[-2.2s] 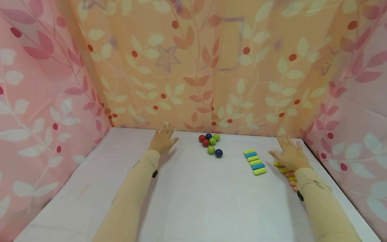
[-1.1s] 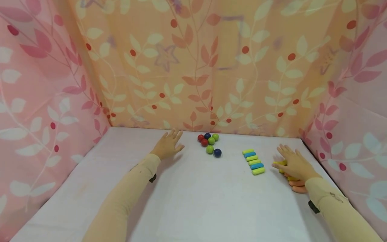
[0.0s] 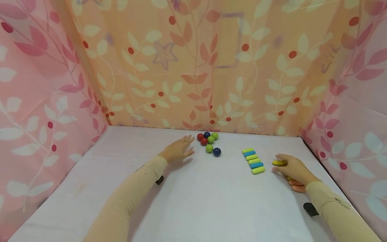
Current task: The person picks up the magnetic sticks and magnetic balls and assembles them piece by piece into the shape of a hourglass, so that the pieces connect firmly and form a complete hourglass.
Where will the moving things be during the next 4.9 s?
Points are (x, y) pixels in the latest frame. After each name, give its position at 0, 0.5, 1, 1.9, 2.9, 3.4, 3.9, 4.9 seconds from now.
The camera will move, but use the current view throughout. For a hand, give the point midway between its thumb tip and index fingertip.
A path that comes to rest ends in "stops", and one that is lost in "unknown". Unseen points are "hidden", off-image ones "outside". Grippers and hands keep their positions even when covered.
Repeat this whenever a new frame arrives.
green magnetic ball: (209, 149) (209, 149) (209, 149) (207, 148) (200, 160) (202, 163) (202, 162) (201, 167)
yellow curved magnetic stick: (279, 163) (279, 163) (277, 161) (273, 151) (217, 163) (214, 165) (215, 165) (211, 162)
left hand: (194, 145) (200, 146) (206, 146) (209, 149) (200, 160) (203, 162) stops
right hand: (274, 163) (276, 162) (275, 162) (272, 151) (215, 160) (212, 161) (211, 161) (215, 162)

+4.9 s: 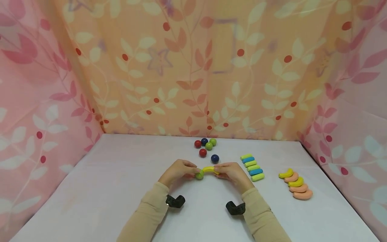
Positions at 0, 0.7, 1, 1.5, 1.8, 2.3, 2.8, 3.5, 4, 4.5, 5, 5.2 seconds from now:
green magnetic ball: (199, 175) (196, 186) (196, 185) (196, 181) (196, 180) (197, 180) (198, 180) (198, 183) (198, 187) stops
dark blue magnetic ball: (215, 159) (215, 159) (215, 159) (215, 159) (214, 158) (215, 161) (212, 164) (210, 165) stops
yellow curved magnetic stick: (209, 169) (205, 175) (204, 172) (200, 168) (200, 167) (200, 165) (200, 166) (200, 170) (198, 173) stops
right hand: (214, 169) (208, 172) (217, 164) (220, 157) (216, 155) (214, 159) (213, 162) (210, 163) (211, 165) (244, 159) (277, 161) (285, 163)

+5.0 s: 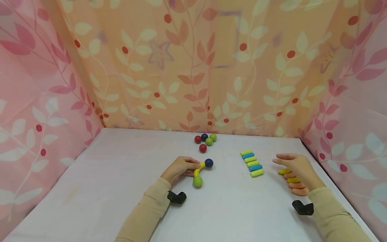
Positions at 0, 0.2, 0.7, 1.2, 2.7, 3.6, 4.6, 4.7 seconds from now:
yellow curved magnetic stick: (285, 171) (285, 171) (285, 171) (283, 168) (243, 166) (225, 166) (216, 163) (216, 162)
right hand: (276, 158) (284, 160) (292, 166) (287, 167) (241, 166) (223, 165) (217, 163) (217, 163)

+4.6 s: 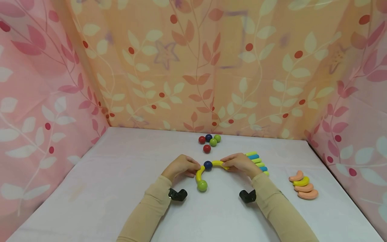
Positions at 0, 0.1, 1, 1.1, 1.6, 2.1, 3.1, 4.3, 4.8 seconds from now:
green magnetic ball: (203, 186) (202, 186) (207, 193) (207, 193) (209, 196) (210, 194) (212, 193) (217, 195) (218, 194)
dark blue magnetic ball: (208, 165) (207, 165) (201, 170) (201, 170) (197, 174) (194, 174) (196, 174) (200, 176) (201, 175)
red magnetic ball: (207, 149) (207, 149) (207, 149) (207, 149) (207, 149) (207, 148) (217, 160) hidden (217, 164)
yellow curved magnetic stick: (199, 173) (198, 174) (198, 182) (198, 183) (197, 187) (196, 187) (198, 187) (204, 189) (204, 188)
yellow curved magnetic stick: (220, 164) (219, 163) (210, 162) (210, 162) (206, 164) (202, 162) (203, 162) (208, 164) (207, 164)
right hand: (221, 164) (221, 164) (214, 162) (213, 162) (209, 158) (208, 149) (216, 161) unknown

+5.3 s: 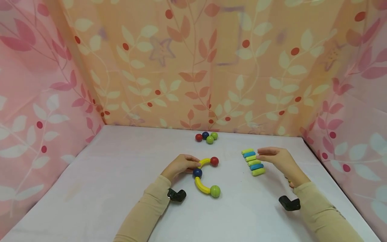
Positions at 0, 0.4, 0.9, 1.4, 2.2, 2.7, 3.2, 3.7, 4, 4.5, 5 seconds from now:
peach curved magnetic stick: (293, 174) (293, 174) (293, 174) (293, 174) (286, 170) (280, 164) (252, 165) (237, 163) (232, 164) (227, 165) (224, 164)
right hand: (256, 153) (280, 159) (293, 165) (293, 168) (285, 172) (277, 163) (251, 163) (235, 161) (229, 162) stops

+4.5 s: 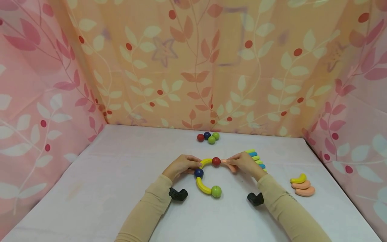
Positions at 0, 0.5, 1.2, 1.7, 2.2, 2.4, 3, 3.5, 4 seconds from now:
green magnetic ball: (216, 192) (218, 191) (220, 190) (226, 172) (223, 166) (222, 165) (218, 166) stops
dark blue magnetic ball: (199, 173) (198, 174) (196, 177) (204, 179) (211, 182) (214, 183) (213, 187) stops
red magnetic ball: (216, 162) (214, 161) (210, 162) (200, 160) (198, 164) (196, 168) (195, 170) stops
yellow curved magnetic stick: (202, 187) (203, 187) (205, 190) (217, 181) (222, 178) (224, 177) (221, 179) stops
yellow curved magnetic stick: (206, 162) (203, 162) (199, 165) (196, 170) (199, 176) (201, 180) (200, 183) stops
peach curved magnetic stick: (229, 165) (226, 164) (223, 162) (209, 154) (203, 155) (198, 158) (202, 159) (204, 162) (205, 163)
right hand: (227, 163) (229, 162) (218, 189) (228, 172) (224, 166) (222, 164) (217, 165) stops

